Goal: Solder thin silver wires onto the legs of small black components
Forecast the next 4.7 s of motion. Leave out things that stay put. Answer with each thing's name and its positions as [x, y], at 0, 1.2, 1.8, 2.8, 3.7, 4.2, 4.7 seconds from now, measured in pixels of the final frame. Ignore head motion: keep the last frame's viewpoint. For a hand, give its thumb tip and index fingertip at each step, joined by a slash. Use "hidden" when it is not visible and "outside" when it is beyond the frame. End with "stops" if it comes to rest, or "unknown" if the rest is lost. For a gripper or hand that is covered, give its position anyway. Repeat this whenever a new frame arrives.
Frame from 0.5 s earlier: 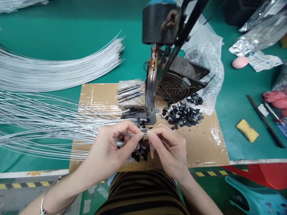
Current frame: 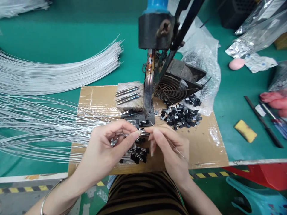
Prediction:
thin solder wire: [173, 146] [174, 145] [174, 146] [173, 146] [174, 143] [174, 147] [193, 138]
left hand: [140, 133]/[139, 138] [141, 134]/[140, 142] [140, 133]/[142, 140] [139, 134]/[141, 138] [140, 134]/[142, 138] [140, 135]/[142, 137] [137, 131]/[140, 132]
right hand: [155, 131]/[145, 131] [148, 135]/[146, 138] [149, 132]/[146, 134] [146, 135]/[144, 135] [151, 134]/[148, 137] [149, 134]/[147, 135] [200, 123]/[172, 128]

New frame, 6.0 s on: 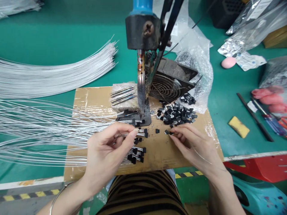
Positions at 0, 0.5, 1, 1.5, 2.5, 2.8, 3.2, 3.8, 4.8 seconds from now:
thin solder wire: [198, 153] [196, 149] [184, 145] [173, 146] [163, 134] [165, 139] [166, 147] [168, 141] [167, 142]
small bunch of silver-white wires: [126, 133] [126, 133] [125, 132] [127, 135] [127, 131] [126, 129] [126, 127] [126, 122] [124, 122]
small black component: hidden [172, 127] [153, 128] [142, 131] [144, 129] [143, 124] [143, 122] [143, 118] [142, 117]
left hand: [133, 132]/[135, 134] [133, 131]/[136, 133] [133, 132]/[134, 133] [138, 133]/[140, 137] [138, 129]/[138, 134] [137, 127]/[138, 131] [138, 123]/[138, 128] [137, 120]/[137, 123] [136, 120]/[137, 123]
right hand: [173, 135]/[170, 132] [173, 131]/[172, 128] [153, 128]/[154, 129] [143, 130]/[143, 131] [165, 130]/[153, 116] [164, 133]/[162, 142] [152, 131]/[157, 139] [152, 126]/[158, 132] [151, 127]/[156, 133]

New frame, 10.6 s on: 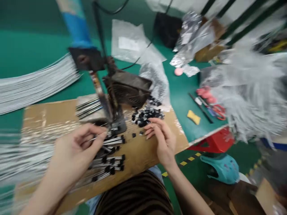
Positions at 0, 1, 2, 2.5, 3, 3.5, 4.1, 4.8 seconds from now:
thin solder wire: [161, 133] [137, 149] [134, 146] [134, 147] [133, 147] [133, 148] stops
right hand: [155, 126]/[149, 121] [124, 138]/[126, 142] [122, 136]/[123, 140] [122, 138]/[123, 141] [122, 138]/[122, 141] [121, 139]/[122, 142] stops

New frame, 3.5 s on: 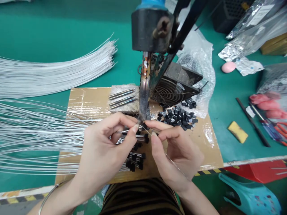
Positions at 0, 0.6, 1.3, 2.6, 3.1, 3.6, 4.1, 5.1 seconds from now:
thin solder wire: [166, 154] [166, 155] [166, 155] [212, 149] [210, 146] [209, 148] [208, 149] [174, 176]
small bunch of silver-white wires: [126, 131] [126, 131] [125, 132] [119, 131] hidden hidden hidden hidden
small black component: [144, 126] [144, 126] [144, 127] [136, 129] hidden hidden hidden hidden
small bunch of silver-white wires: hidden hidden hidden hidden [85, 76] [68, 73] [65, 70] [114, 160]
left hand: [137, 129]/[137, 131] [137, 128]/[138, 132] [137, 129]/[138, 132] [97, 122]/[98, 120] [87, 75]/[87, 79] [66, 70]/[75, 73] [68, 68]/[71, 72] [112, 157]/[110, 169]
right hand: [152, 139]/[155, 143] [151, 138]/[155, 143] [150, 139]/[153, 143] [197, 126]/[197, 132] [197, 127]/[195, 133] [195, 127]/[194, 132] [194, 127]/[194, 132] [144, 159]/[149, 164]

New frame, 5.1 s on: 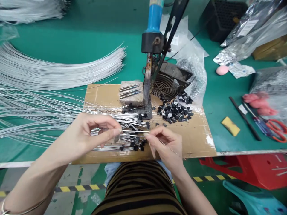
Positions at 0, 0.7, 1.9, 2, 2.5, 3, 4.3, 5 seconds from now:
thin solder wire: [169, 148] [163, 146] [166, 136] [165, 135] [165, 134] [165, 132] [167, 131] [166, 134]
small bunch of silver-white wires: [123, 133] [135, 136] [131, 127] stops
left hand: [121, 129]/[120, 138] [138, 137]/[145, 138] [139, 126]/[137, 130] [139, 125]/[138, 131] [140, 126]/[138, 133] [139, 126]/[138, 132] [140, 126]/[140, 130] [139, 125]/[140, 128]
right hand: [145, 134]/[149, 141] [146, 137]/[148, 144] [146, 127]/[142, 125] [146, 128]/[143, 126] [146, 127]/[144, 127] [147, 125]/[144, 127] [147, 124]/[145, 127] [146, 126]/[144, 125]

